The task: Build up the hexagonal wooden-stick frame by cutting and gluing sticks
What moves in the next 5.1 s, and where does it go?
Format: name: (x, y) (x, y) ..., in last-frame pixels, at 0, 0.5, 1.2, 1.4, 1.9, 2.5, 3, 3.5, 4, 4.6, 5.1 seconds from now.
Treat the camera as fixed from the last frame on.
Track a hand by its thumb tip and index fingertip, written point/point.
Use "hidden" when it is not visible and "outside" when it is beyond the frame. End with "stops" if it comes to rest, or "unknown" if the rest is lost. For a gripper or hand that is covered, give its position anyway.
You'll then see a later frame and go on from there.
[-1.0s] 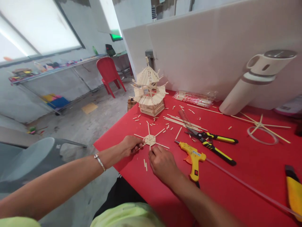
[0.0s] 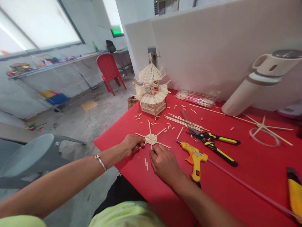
left hand: (146, 140)/(143, 143) (146, 140)/(143, 143) (146, 139)/(143, 143) (146, 139)/(143, 143) (145, 139)/(144, 143) (144, 142)/(144, 143) (140, 140)/(139, 147) (136, 144)/(140, 145) (137, 144)/(137, 148) (133, 145)/(136, 149) (136, 140)/(139, 141)

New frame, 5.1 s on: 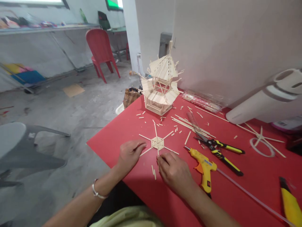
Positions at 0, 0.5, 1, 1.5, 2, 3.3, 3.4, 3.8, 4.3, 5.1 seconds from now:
yellow hot glue gun: (204, 165) (204, 165) (204, 165) (204, 163) (204, 162) (192, 147) (186, 143) (175, 136) (179, 132) (175, 133)
short wooden stick piece: (153, 170) (153, 170) (153, 170) (153, 170) (153, 170) (145, 162) (143, 160) (143, 159) (145, 159) (145, 160)
left hand: (144, 144)/(147, 145) (141, 141)/(143, 144) (139, 141)/(142, 140) (140, 145)/(138, 151) (123, 143)/(120, 147) (142, 163)/(147, 163) (140, 162)/(145, 161) stops
right hand: (161, 162)/(158, 159) (162, 163)/(160, 162) (168, 159)/(165, 153) (211, 176)/(211, 170) (203, 178)/(207, 174) (178, 162)/(188, 158) (173, 157)/(186, 156) (172, 147)/(180, 147) (171, 143)/(182, 148) (171, 141)/(179, 137)

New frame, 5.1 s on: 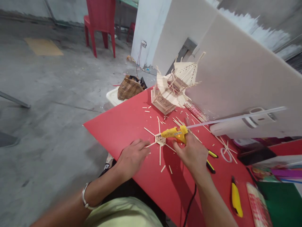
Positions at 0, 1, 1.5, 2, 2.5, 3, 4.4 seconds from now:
right hand: (177, 139)/(183, 137) (177, 139)/(180, 137) (178, 139)/(181, 138) (177, 139)/(181, 138) (176, 141)/(181, 139) stops

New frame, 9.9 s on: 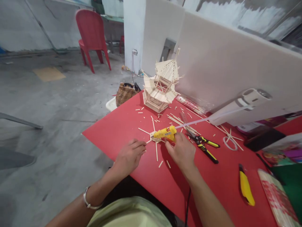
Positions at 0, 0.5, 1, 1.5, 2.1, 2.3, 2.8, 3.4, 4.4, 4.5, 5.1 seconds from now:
yellow hot glue gun: (168, 133) (168, 135) (169, 137) (170, 137) (174, 139) (173, 139) (173, 134) (169, 136) stops
short wooden stick piece: (145, 151) (145, 151) (145, 151) (145, 151) (145, 148) (146, 147) (146, 145) (149, 141) (150, 139) stops
left hand: (143, 151)/(147, 150) (144, 150)/(147, 151) (144, 151)/(147, 152) (143, 150)/(147, 152) (139, 141)/(140, 142) (137, 137)/(137, 138) (150, 141)/(144, 146) (152, 139)/(147, 143) (154, 140)/(148, 144) stops
right hand: (168, 139)/(174, 138) (169, 141)/(174, 140) (171, 144)/(175, 141) (170, 142)/(175, 141) (171, 144)/(177, 145) (170, 144)/(176, 145) (170, 139)/(176, 139) (169, 139)/(173, 140) stops

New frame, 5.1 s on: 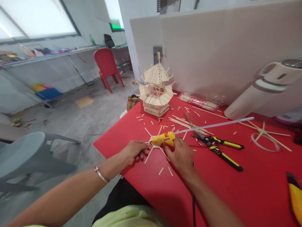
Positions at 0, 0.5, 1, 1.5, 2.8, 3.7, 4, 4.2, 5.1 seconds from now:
left hand: (152, 145)/(149, 150) (149, 142)/(143, 146) (151, 145)/(147, 148) stops
right hand: (167, 143)/(171, 142) (167, 142)/(172, 141) (168, 143)/(171, 142) (168, 143)/(171, 141) (171, 145)/(172, 142) stops

